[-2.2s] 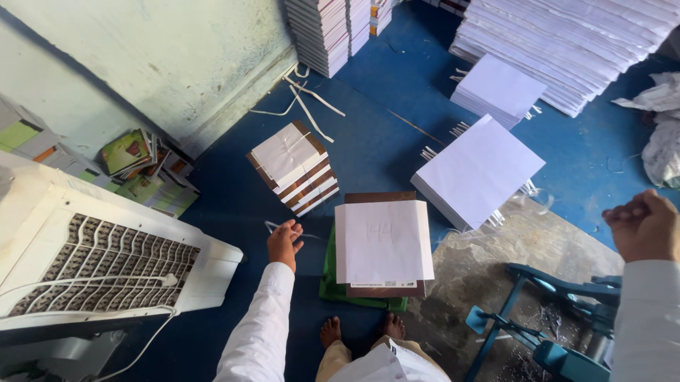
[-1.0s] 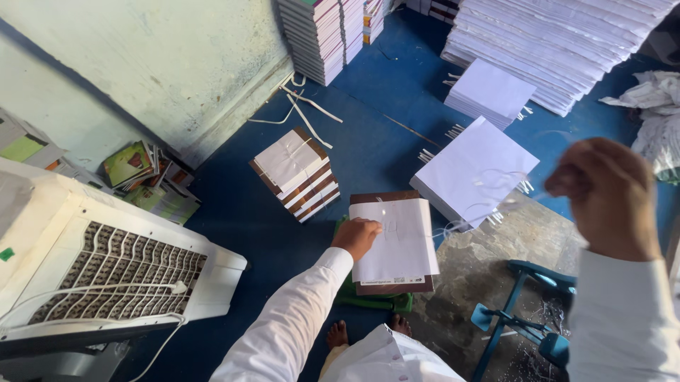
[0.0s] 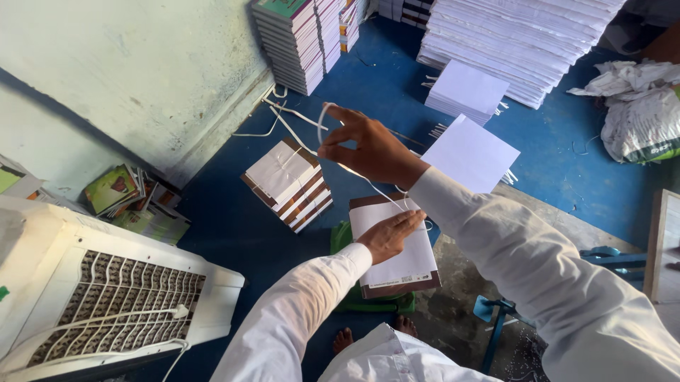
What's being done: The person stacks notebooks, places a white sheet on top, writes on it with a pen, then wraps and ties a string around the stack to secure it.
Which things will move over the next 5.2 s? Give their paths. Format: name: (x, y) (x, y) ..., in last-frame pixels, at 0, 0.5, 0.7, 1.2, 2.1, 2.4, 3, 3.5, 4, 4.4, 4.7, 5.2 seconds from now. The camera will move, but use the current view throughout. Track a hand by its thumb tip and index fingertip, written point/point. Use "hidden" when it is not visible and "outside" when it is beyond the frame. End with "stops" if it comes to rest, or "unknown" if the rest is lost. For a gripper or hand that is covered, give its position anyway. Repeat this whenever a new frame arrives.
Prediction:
white plastic tying string: (367, 180) (382, 185) (384, 183) (406, 227) (403, 230) (399, 228) (396, 222) (396, 228) (402, 230) (398, 221) (402, 227) (394, 227)
right hand: (326, 155)/(325, 152) (361, 154)/(364, 154) (414, 179)/(410, 180) (417, 202)/(420, 222) (412, 216)/(410, 219) (410, 210)/(409, 213) (397, 209)/(400, 214) (401, 230)/(404, 238) (401, 209)/(403, 213) (397, 210)/(400, 217) (401, 209)/(406, 213) (397, 230)/(395, 234)

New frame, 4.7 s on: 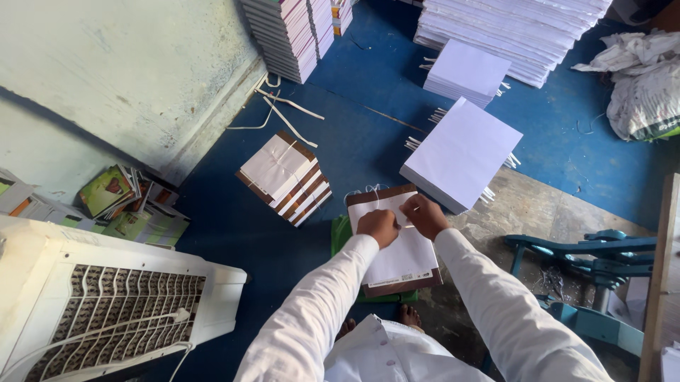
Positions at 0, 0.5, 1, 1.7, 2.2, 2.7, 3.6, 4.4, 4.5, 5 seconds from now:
stack of brown notebooks topped with a white sheet marked 44: (391, 240) (391, 240) (391, 240) (391, 240) (391, 240) (394, 238) (390, 228) (391, 227) stops
white plastic tying string: (403, 225) (394, 225) (390, 223) (382, 224) (396, 220) (392, 218) (388, 216) stops
left hand: (397, 229)/(391, 228) (397, 222)/(392, 227) (389, 224)/(383, 224) (364, 202)/(365, 200) (388, 219)/(377, 221) (388, 214)/(375, 217) (372, 216)/(366, 220) (375, 212)/(369, 217) (374, 213)/(365, 218) (373, 210)/(363, 217)
right hand: (402, 206)/(407, 211) (397, 230)/(396, 233) (408, 221)/(404, 224) (412, 216)/(414, 223) (411, 202)/(414, 214) (407, 199)/(411, 211) (416, 205)/(419, 212) (415, 196)/(415, 208) (411, 196)/(411, 209) (407, 193)/(409, 205)

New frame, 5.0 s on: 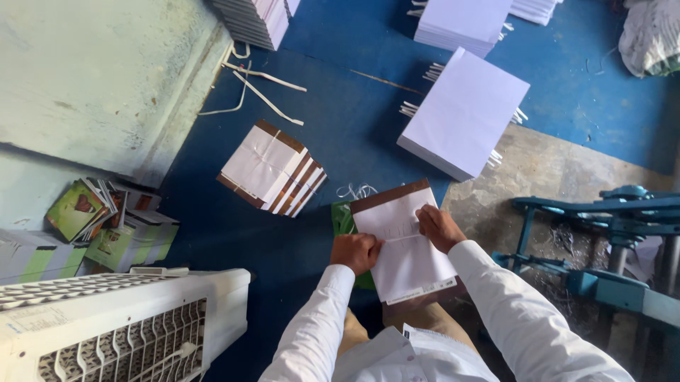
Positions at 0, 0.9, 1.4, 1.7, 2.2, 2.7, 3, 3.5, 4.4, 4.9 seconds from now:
white plastic tying string: (401, 238) (397, 234) (395, 187) (422, 200) (414, 206) (402, 229) (400, 231) (401, 226) (409, 237) (405, 241)
left hand: (382, 240)/(370, 249) (395, 213)/(389, 211) (428, 232)/(433, 232) (439, 240)/(441, 240) (381, 195)/(379, 190) (397, 231)/(391, 231) (396, 232)/(391, 232) (397, 231)/(394, 232) (403, 230)/(398, 232) (403, 231)/(396, 236)
right hand: (419, 212)/(421, 224) (377, 257)/(382, 257) (372, 242)/(369, 238) (383, 226)/(382, 227) (398, 213)/(397, 225) (409, 202)/(409, 214) (412, 203)/(413, 214) (416, 200)/(413, 214) (424, 233)/(423, 231) (404, 258)/(403, 258)

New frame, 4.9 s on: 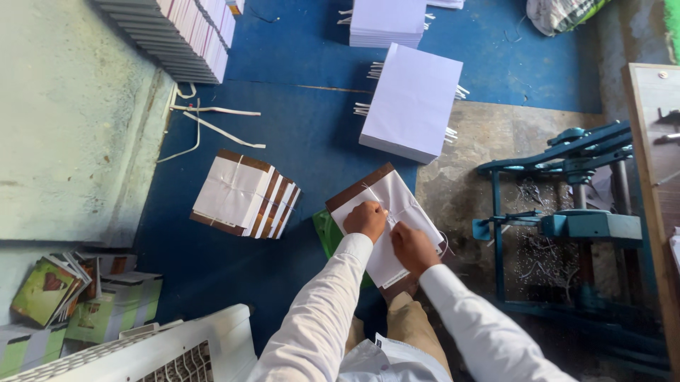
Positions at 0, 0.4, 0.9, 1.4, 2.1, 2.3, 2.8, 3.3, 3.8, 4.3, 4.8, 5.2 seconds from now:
stack of brown notebooks topped with a white sheet marked 44: (387, 230) (383, 230) (388, 225) (387, 230) (389, 229) (393, 225) (394, 229) (392, 236) (374, 239) (362, 240) stops
white plastic tying string: (390, 218) (384, 226) (385, 225) (394, 241) (408, 257) (410, 258) (411, 261) (402, 261) (377, 231) (370, 240) stops
left hand: (386, 210)/(380, 217) (383, 205)/(379, 208) (393, 193)/(391, 198) (389, 214)/(387, 215) (405, 215)/(390, 222) (406, 213)/(395, 222) (407, 216)/(396, 228) (398, 224)/(386, 240) (369, 233)/(360, 248) (355, 239)/(346, 253) stops
right hand: (394, 233)/(393, 233) (380, 243)/(381, 240) (378, 255)/(379, 243) (397, 269)/(392, 267) (421, 291)/(412, 295) (421, 289)/(411, 295) (422, 287)/(416, 294) (416, 295)/(416, 301) (413, 289)/(413, 291) (404, 257)/(402, 261) (417, 236)/(415, 241) (408, 206)/(411, 205)

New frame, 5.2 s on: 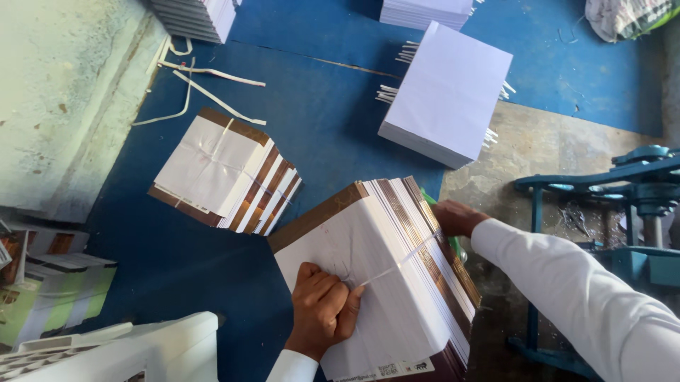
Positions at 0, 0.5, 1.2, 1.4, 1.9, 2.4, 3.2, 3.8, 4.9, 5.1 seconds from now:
stack of brown notebooks topped with a white sheet marked 44: (377, 281) (380, 277) (383, 277) (384, 274) (381, 272) (374, 271) (390, 260) (417, 259) (419, 271) (417, 266)
white plastic tying string: (385, 273) (389, 275) (398, 275) (398, 274) (404, 275) (410, 274) (416, 254) (443, 237) (431, 268) (422, 255)
left hand: (361, 284)/(343, 305) (363, 283)/(347, 303) (371, 281)/(352, 302) (373, 279)/(354, 301) (376, 280)/(355, 300) (376, 280)/(356, 298) (412, 267)/(389, 286) (441, 243)/(427, 255) (414, 236)/(414, 230) (410, 229)/(403, 221)
right hand: (430, 227)/(434, 226) (448, 226)/(448, 220) (473, 230)/(482, 236) (471, 264)/(476, 265) (426, 207)/(421, 200) (407, 177)/(407, 174) (366, 174)/(361, 164) (363, 150)/(362, 146) (425, 248)/(427, 246) (453, 241)/(449, 217)

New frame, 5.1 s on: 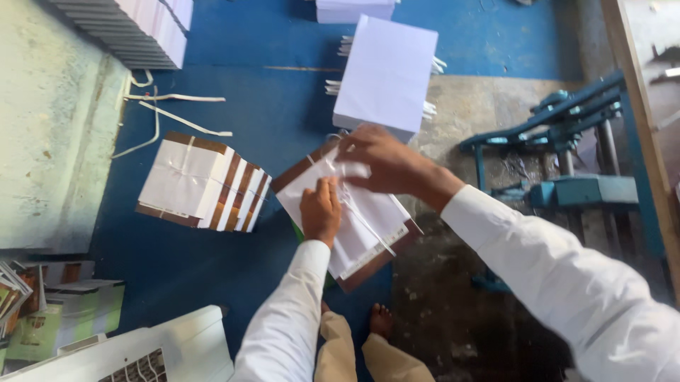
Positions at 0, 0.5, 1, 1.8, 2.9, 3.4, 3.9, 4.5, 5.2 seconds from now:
stack of brown notebooks topped with a white sheet marked 44: (346, 212) (343, 212) (349, 210) (348, 211) (346, 204) (337, 202) (328, 200) (327, 201) (334, 207)
white plastic tying string: (348, 203) (347, 203) (355, 201) (353, 198) (347, 192) (340, 189) (335, 172) (388, 151) (425, 194)
left hand: (333, 183)/(330, 180) (332, 180)/(331, 179) (339, 179)/(337, 175) (338, 179)/(336, 176) (336, 169)/(334, 167) (330, 164)/(329, 163) (331, 167)/(333, 172) (331, 163)/(333, 166) (336, 171)/(338, 173)
right hand: (349, 178)/(343, 162) (409, 260)/(408, 250) (389, 259)/(390, 260) (386, 258)/(385, 255) (459, 267)/(456, 252) (365, 154)/(367, 158) (323, 124)/(327, 134) (527, 106)/(521, 118) (568, 223)/(556, 225)

